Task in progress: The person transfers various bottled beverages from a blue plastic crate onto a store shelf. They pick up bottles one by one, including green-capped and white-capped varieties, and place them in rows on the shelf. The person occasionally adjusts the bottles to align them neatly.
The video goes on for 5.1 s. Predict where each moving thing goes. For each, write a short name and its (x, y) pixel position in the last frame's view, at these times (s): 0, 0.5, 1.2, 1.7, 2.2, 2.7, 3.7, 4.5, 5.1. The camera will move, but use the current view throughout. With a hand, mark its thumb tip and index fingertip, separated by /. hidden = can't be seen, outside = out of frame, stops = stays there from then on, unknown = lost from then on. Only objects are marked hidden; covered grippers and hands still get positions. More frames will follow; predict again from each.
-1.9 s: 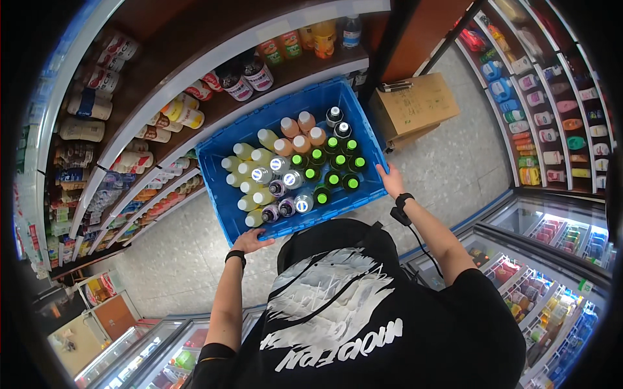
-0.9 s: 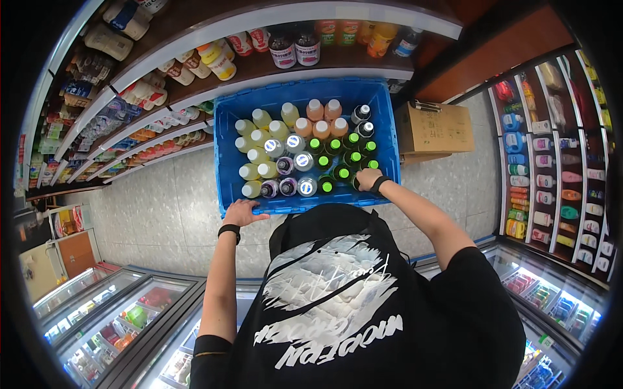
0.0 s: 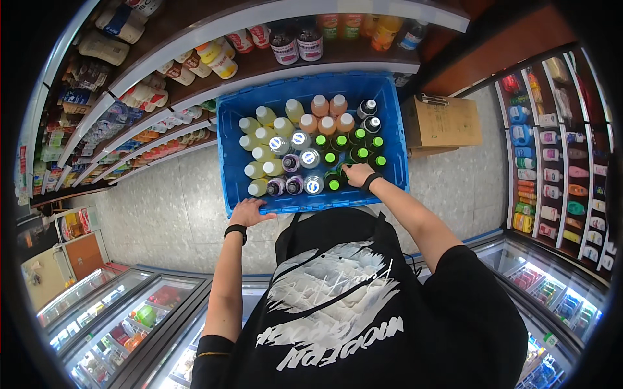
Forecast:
pink juice bottle with white cap: (142, 5) (142, 5) (142, 5) (142, 5) (142, 5) (142, 5) (142, 5) outside (135, 16)
left hand: (276, 218)/(263, 203) (277, 217)/(265, 203) (277, 219)/(264, 203) (277, 220)/(265, 205) (277, 220)/(265, 205) (277, 222)/(266, 206) (279, 219)/(267, 203) outside outside
right hand: (351, 179)/(346, 168) (357, 160)/(359, 149) (338, 146)/(339, 139) (340, 153)/(339, 146) (339, 121)/(347, 109) (343, 130)/(343, 121) (323, 149)/(318, 136) (402, 191)/(417, 183) (400, 190)/(417, 180)

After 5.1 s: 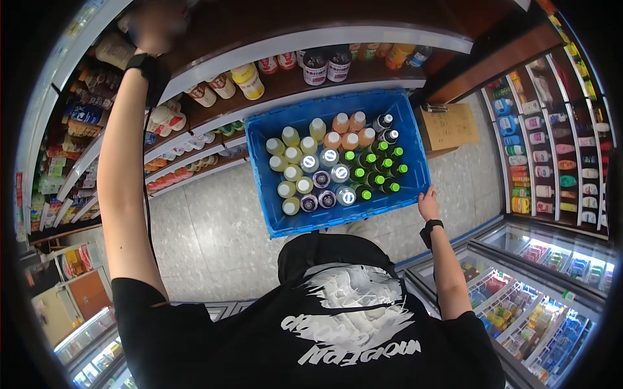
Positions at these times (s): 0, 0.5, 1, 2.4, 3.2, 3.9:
pink juice bottle with white cap: (165, 21) (263, 164) (290, 184) stops
left hand: (170, 3)/outside (250, 164)/(230, 154) (289, 161)/(274, 162) outside (269, 126)/(256, 127) (259, 123)/(243, 120)

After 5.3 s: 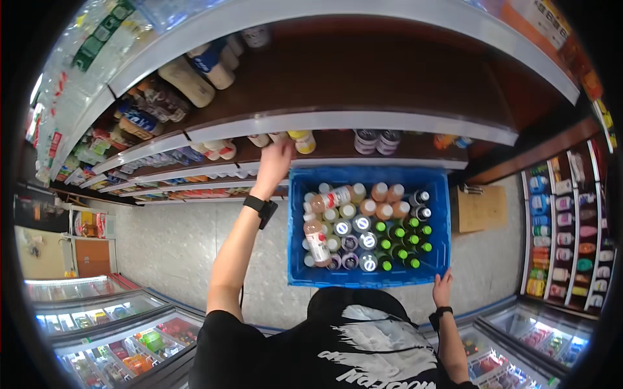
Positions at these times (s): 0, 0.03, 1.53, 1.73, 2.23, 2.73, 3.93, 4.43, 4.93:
pink juice bottle with white cap: (256, 36) (256, 36) (339, 230) (324, 232) (313, 247) (299, 253) (305, 252) stops
left hand: (291, 152)/(291, 153) (288, 139)/(289, 139) (349, 241)/(328, 218) (332, 232)/(316, 225) (311, 233)/(294, 227) (301, 243)/(280, 237) (300, 241)/(293, 230) (302, 234)/(297, 225) (302, 258)/(300, 254)
right hand: (437, 275)/(451, 266) (438, 276)/(451, 267) (437, 273)/(447, 264) (439, 274)/(445, 264) (439, 277)/(443, 265) (439, 276)/(444, 264) (439, 275)/(444, 264) (440, 274)/(448, 263) (446, 262)/(444, 266)

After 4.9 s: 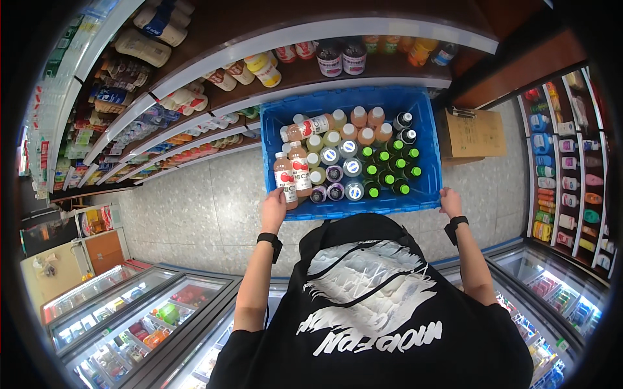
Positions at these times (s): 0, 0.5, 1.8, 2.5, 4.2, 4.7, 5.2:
left hand: (283, 193)/(282, 189) (296, 203)/(298, 203) (294, 199)/(294, 200) (287, 170)/(291, 168) (163, 14)/(150, 11) (329, 223)/(326, 212) (340, 234)/(329, 216)
right hand: (442, 191)/(440, 196) (438, 195)/(440, 198) (436, 196)/(436, 196) (440, 194)/(442, 194) (430, 200)/(452, 194) (426, 163)/(431, 161) (389, 147)/(384, 139)

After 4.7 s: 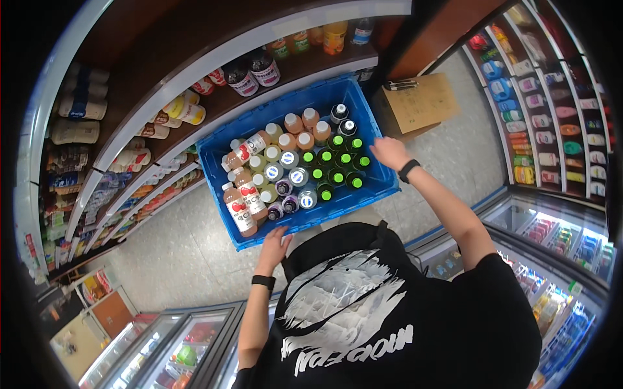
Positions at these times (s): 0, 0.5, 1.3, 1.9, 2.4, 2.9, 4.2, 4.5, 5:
green tea bottle with green cap: (337, 144) (335, 148) (365, 164) (385, 172) (363, 2) outside hidden hidden hidden
green tea bottle with green cap: (326, 159) (326, 159) (326, 159) (326, 159) (326, 159) (326, 159) (326, 159) (327, 160) (335, 147)
left hand: (291, 237)/(286, 227) (305, 245)/(289, 230) (379, 194)/(345, 154) (393, 194)/(360, 160) (327, 223)/(313, 211) (328, 230)/(312, 216) (315, 209)/(312, 201) (305, 227)/(304, 218) (302, 196)/(299, 185)
right hand: (373, 151)/(378, 147) (333, 144)/(326, 137) (358, 133)/(354, 139) (382, 201)/(375, 155) (365, 20)/outside outside (322, 142)/(317, 134) (324, 164)/(321, 150) (330, 127)/(334, 122)

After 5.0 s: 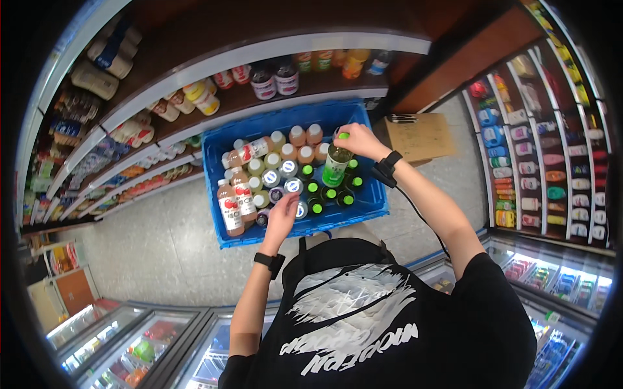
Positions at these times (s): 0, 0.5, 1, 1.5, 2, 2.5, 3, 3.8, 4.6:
green tea bottle with green cap: (338, 161) (342, 146) outside outside outside stops
green tea bottle with green cap: (338, 180) (338, 180) (338, 180) (338, 180) (338, 180) (338, 180) (335, 173) (336, 139) outside
left hand: (298, 203)/(296, 192) (352, 166)/(330, 133) (368, 7)/outside outside outside (311, 236)/(308, 227) (290, 265)/(289, 255) (348, 139)/(321, 120) outside
right hand: (336, 142)/(340, 139) (370, 147)/(357, 123) (414, 201)/(412, 202) (442, 259)/(439, 261) (433, 203)/(429, 206) (345, 189)/(342, 178) (332, 175)/(337, 167) (382, 100)/(370, 108) (431, 232)/(426, 232)

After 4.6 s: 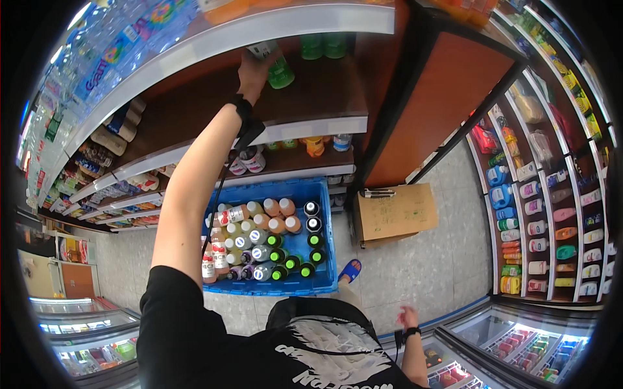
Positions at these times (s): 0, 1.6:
left hand: (281, 52)/(258, 47) (275, 290)/(274, 281)
right hand: (405, 307)/(400, 307) (318, 253)/(319, 249)

